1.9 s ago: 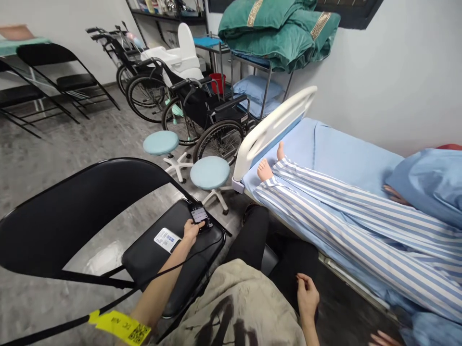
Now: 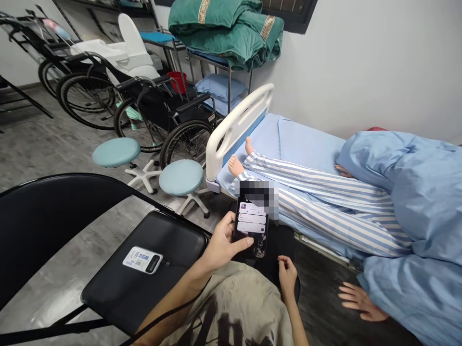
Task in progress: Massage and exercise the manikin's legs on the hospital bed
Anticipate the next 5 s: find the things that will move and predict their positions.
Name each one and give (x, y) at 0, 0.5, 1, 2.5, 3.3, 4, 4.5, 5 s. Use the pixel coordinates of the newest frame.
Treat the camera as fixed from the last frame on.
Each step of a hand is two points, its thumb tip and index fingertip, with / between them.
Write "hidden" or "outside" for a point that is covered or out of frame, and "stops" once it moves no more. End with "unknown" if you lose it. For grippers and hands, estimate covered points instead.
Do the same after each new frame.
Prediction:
black smartphone: (252, 223) (253, 225) (252, 227) (252, 232) (197, 222) (186, 233) (179, 240) (179, 240)
left hand: (254, 240)/(244, 225) (255, 241)/(245, 226) (254, 243)/(245, 228) (258, 251)/(253, 225) (204, 228)/(196, 223) unknown
right hand: (281, 260)/(279, 259) (281, 260)/(278, 259) (280, 256)/(278, 254) (262, 252)/(265, 232) (283, 267)/(283, 263) stops

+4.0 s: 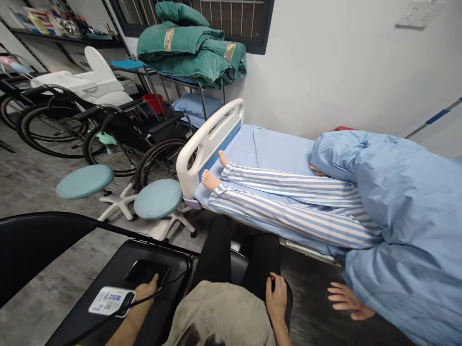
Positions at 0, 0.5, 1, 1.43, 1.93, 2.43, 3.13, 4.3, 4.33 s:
black smartphone: (159, 262) (153, 271) (153, 271) hidden hidden hidden hidden hidden hidden
right hand: (270, 279)/(269, 276) (271, 278)/(269, 275) (270, 277)/(267, 276) (276, 278)/(272, 279) (272, 275)/(270, 276) (249, 219)/(248, 212) (232, 201)/(236, 193) (230, 203)/(233, 190) (230, 203)/(233, 190)

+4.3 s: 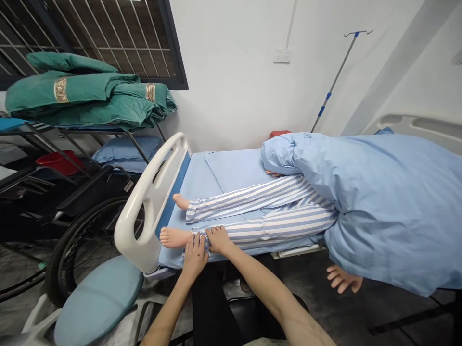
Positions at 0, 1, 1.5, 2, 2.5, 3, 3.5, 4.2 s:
manikin's left leg in striped pajamas: (250, 234) (250, 234) (250, 234) (250, 234) (251, 226) (253, 226) (258, 224) (262, 223)
right hand: (209, 249)/(207, 231) (209, 223)/(208, 231) (210, 222)/(209, 228) (215, 219)/(213, 226) (218, 220)/(218, 224) (225, 212)/(222, 219) (233, 210)/(229, 218) (241, 209)/(236, 217)

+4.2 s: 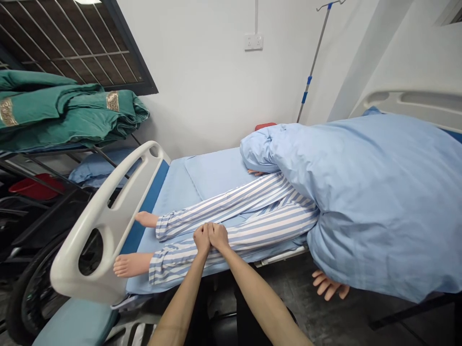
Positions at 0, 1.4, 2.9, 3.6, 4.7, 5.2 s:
left hand: (207, 224)/(208, 234) (221, 220)/(224, 229) (238, 216)/(242, 225) (246, 216)/(248, 224) (251, 213)/(256, 220) (254, 214)/(258, 221)
right hand: (211, 223)/(208, 231) (225, 217)/(223, 224) (244, 209)/(240, 220) (252, 211)/(247, 219) (256, 207)/(252, 217) (258, 208)/(255, 217)

